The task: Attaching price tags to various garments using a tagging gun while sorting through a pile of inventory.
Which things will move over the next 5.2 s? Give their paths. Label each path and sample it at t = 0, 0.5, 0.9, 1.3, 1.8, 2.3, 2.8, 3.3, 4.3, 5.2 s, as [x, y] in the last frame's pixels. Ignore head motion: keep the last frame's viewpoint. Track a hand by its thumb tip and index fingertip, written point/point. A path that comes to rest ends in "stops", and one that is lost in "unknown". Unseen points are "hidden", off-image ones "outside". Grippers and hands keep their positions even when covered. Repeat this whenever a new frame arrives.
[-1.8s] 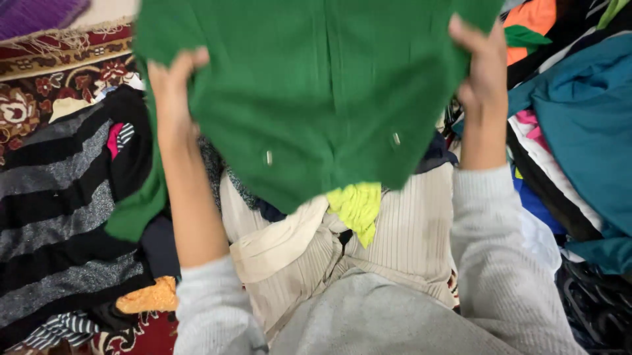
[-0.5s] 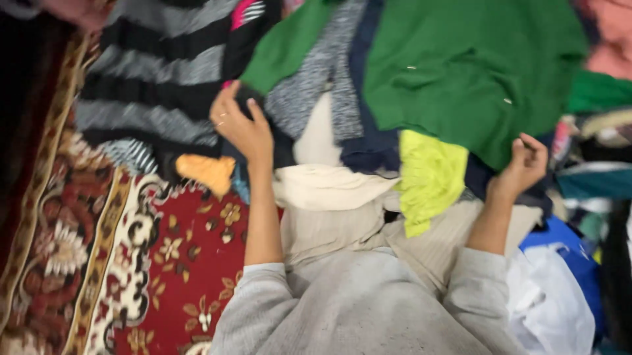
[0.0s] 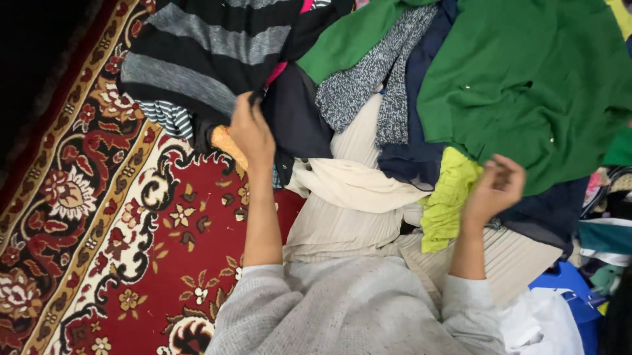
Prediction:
black and grey wide-striped sweater: [212, 44] [316, 109] [326, 123] [372, 152] [472, 180] [441, 176] [443, 176] [447, 173] [433, 173] [487, 167]
left hand: [257, 103]/[259, 98] [442, 249]/[445, 240] [386, 172]/[390, 164] [274, 115]/[239, 107] [383, 112]/[380, 92] [399, 117]/[411, 117] [398, 117]/[409, 118] [401, 117]/[412, 118] [384, 140]/[383, 135] [431, 81]/[408, 48]
right hand: [491, 165]/[497, 160] [415, 139]/[403, 130] [444, 152]/[441, 136] [527, 185]/[523, 157] outside [481, 174]/[479, 171] [421, 159]/[423, 156] [430, 225]/[433, 229] [541, 208]/[578, 226] outside

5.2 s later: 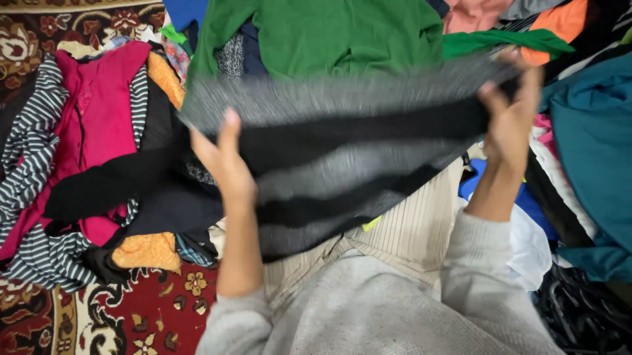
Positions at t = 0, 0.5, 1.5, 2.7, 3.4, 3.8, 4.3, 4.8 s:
black and grey wide-striped sweater: [341, 143] [328, 121] [336, 165] [325, 167] stops
left hand: [230, 114]/[197, 98] [229, 118]/[184, 98] [251, 108]/[252, 103] [331, 104]/[319, 80] [329, 108]/[320, 86] [329, 109]/[322, 87] [329, 105]/[325, 86] [319, 107]/[328, 129]
right hand: [479, 91]/[502, 62] [427, 116]/[440, 94] [415, 109]/[419, 101] [380, 100]/[375, 84] [382, 99]/[384, 102] [420, 104]/[409, 100] [437, 175]/[430, 180] [484, 236]/[501, 229]

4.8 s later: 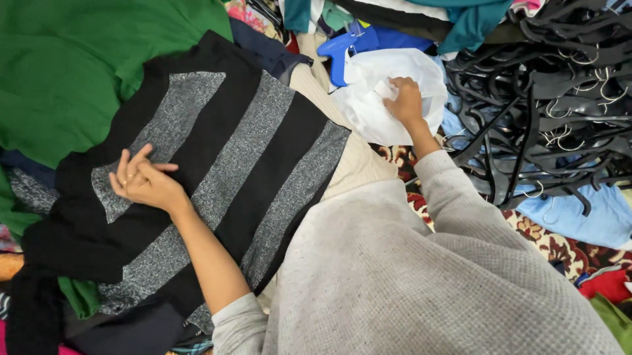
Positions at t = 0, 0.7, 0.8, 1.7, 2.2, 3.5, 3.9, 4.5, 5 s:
blue tagging gun: [346, 47] [346, 47] [346, 47] [343, 53] [279, 47] [191, 46] [189, 46] [214, 103] [202, 140]
striped price tag: [387, 91] [334, 86] [301, 107] [270, 127] [284, 150] [295, 187] [311, 220] [127, 134] [146, 117]
left hand: [141, 164]/[173, 168] [211, 135]/[223, 140] [248, 125]/[253, 123] [271, 126]/[272, 123] [304, 144]/[289, 136] [307, 181]/[306, 179] [329, 223]/[332, 218] [150, 119]/[137, 119] [148, 117]/[145, 104]
right hand: [384, 99]/[390, 81] [330, 86]/[330, 71] [296, 100]/[294, 84] [332, 80]/[347, 52] [271, 67]/[280, 16] [190, 65]/[183, 21] [188, 65]/[184, 21] [184, 115]/[180, 90] [172, 149]/[162, 127]

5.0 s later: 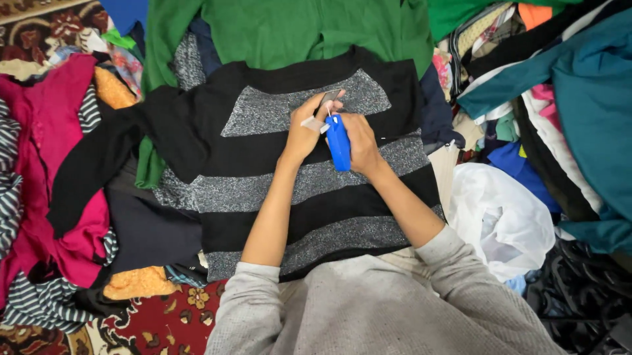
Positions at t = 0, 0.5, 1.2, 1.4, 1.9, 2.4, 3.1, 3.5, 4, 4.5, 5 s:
blue tagging gun: [338, 141] [343, 141] [344, 141] [344, 141] [346, 144] [330, 137] [333, 126] stops
striped price tag: [332, 101] [331, 105] [331, 103] [331, 103] [333, 117] [320, 109] [318, 110] [319, 110] [319, 110] [318, 110] [320, 116]
left hand: [334, 102]/[341, 91] [338, 107]/[348, 96] [340, 105]/[347, 96] [338, 109]/[347, 99] [333, 121]/[347, 114] [308, 84]/[309, 71] [310, 85]/[305, 86] [308, 86]/[311, 87] [310, 87]/[312, 88] [314, 91]/[314, 91] [316, 97]/[318, 99]
right hand: [325, 138]/[335, 117] [330, 137]/[340, 117] [331, 137]/[339, 118] [331, 137]/[340, 118] [331, 140]/[352, 102] [320, 139]/[330, 113] [326, 133]/[322, 107] [324, 130]/[322, 105] [326, 131]/[323, 106] [325, 130]/[323, 106] [325, 126]/[324, 100]

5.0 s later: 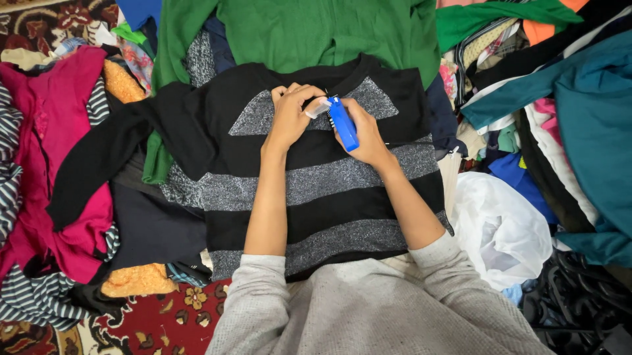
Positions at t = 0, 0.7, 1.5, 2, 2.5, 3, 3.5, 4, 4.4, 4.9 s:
black and grey wide-striped sweater: [318, 180] [318, 180] [318, 179] [317, 180] [316, 181] [318, 172] [312, 174] [318, 177] [318, 179] [332, 201]
blue tagging gun: [343, 124] [343, 122] [335, 137] [334, 142] [340, 150] [467, 114] [476, 147] [474, 151] stops
striped price tag: [331, 118] [325, 108] [319, 98] [325, 103] stops
left hand: [328, 99]/[328, 101] [325, 100]/[326, 97] [305, 81]/[306, 79] [323, 93]/[322, 83] [310, 83]/[306, 78] [313, 85]/[311, 76] [310, 84]/[308, 78] [227, 135]/[213, 128] [208, 191]/[197, 194] [154, 206]/[151, 175]
right hand: [335, 127]/[335, 102] [332, 119]/[347, 122] [333, 135]/[342, 135] [332, 134]/[342, 137] [341, 136]/[345, 137] [454, 133]/[493, 117] [465, 157]/[491, 149] [409, 132]/[425, 124] [416, 145]/[426, 152] [495, 134]/[490, 116]

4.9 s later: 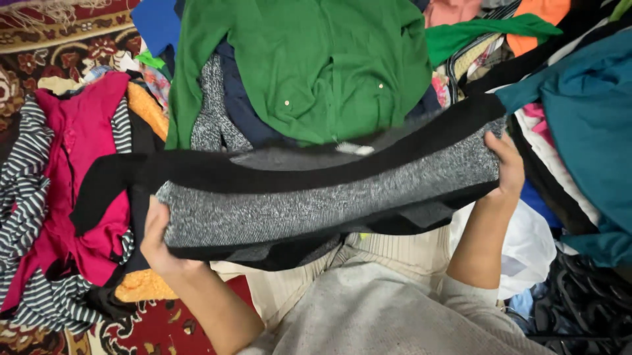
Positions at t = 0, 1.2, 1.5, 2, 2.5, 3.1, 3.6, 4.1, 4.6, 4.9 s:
black and grey wide-striped sweater: [331, 197] [308, 83] [298, 93] [295, 85] [296, 85] [275, 96] stops
pink cardigan with black trim: [79, 163] [79, 163] [79, 163] [79, 163] [79, 163] [105, 189] [241, 211] [275, 198] [364, 181] [380, 163]
left hand: [169, 206]/[167, 179] [239, 128]/[197, 114] [218, 149]/[206, 140] [96, 217]/[88, 208] [118, 220]/[84, 216] [151, 204]/[155, 208] [367, 255]/[369, 233] [195, 227]/[196, 255] [219, 220]/[227, 205] [208, 184]/[207, 159]
right hand: [485, 137]/[479, 121] [395, 109]/[411, 110] [403, 103]/[411, 108] [388, 113]/[391, 108] [389, 111]/[391, 107] [363, 134]/[373, 128] [276, 192]/[265, 194] [341, 193]/[331, 167] [455, 171]/[450, 136] [497, 146]/[503, 113]

